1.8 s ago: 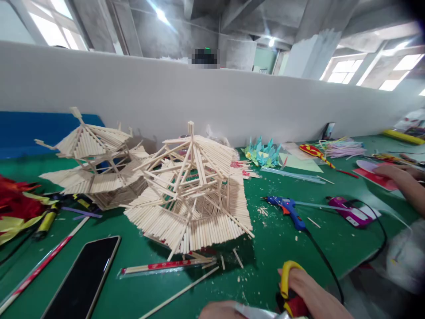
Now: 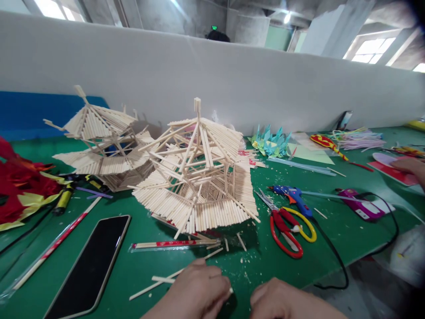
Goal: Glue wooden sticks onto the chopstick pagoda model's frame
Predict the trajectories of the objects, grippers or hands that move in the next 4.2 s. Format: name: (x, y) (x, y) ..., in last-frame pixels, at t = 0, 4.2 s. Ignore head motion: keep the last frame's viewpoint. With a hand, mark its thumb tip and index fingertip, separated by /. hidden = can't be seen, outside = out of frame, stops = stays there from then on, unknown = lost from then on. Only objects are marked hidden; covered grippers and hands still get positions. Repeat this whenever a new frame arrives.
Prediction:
blue hot glue gun: (292, 198) (263, 134)
right hand: outside (259, 161)/(248, 151)

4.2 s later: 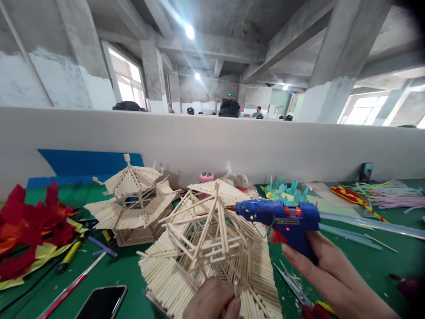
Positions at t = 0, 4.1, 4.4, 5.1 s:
blue hot glue gun: (286, 222) (341, 253) (333, 281) (321, 294)
right hand: (284, 249)/(269, 228) (346, 272)/(347, 266) (344, 284)/(344, 280) (255, 293)/(257, 295)

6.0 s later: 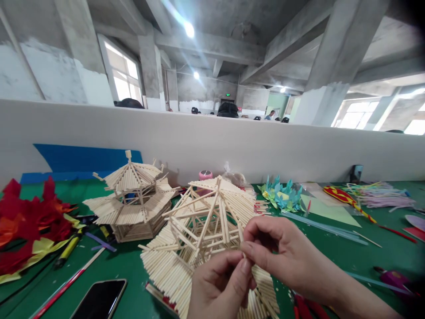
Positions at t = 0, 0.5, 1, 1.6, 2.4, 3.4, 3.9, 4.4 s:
short wooden stick: (241, 237) (235, 232) (231, 226) stops
left hand: (254, 263)/(255, 262) (245, 259)/(242, 258) (245, 251)/(239, 249) (241, 248)/(237, 246) stops
right hand: (243, 250)/(251, 259) (235, 221)/(241, 226) (236, 221)/(242, 225) (234, 220)/(239, 229) (235, 223)/(239, 231) (235, 225)/(232, 221) (236, 226)/(223, 213) (237, 225)/(224, 213)

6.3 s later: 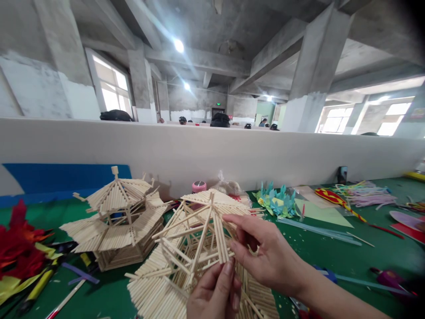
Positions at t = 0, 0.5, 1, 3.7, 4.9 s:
short wooden stick: (224, 242) (224, 242) (223, 242) (225, 233) (225, 233)
right hand: (235, 246)/(221, 222) (236, 247)/(219, 230) (236, 244)/(220, 231) unknown

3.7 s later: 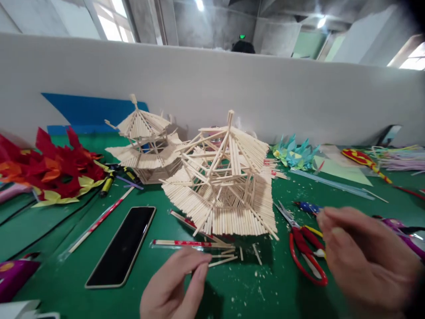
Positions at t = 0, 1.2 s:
long wooden chopstick: (219, 262) (209, 290)
left hand: (202, 263)/(209, 259) (226, 287)/(236, 281)

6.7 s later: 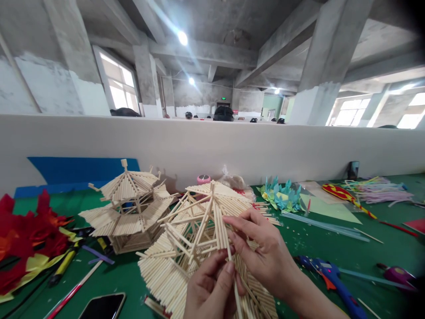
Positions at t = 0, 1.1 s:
left hand: (241, 265)/(235, 254) (240, 251)/(233, 252)

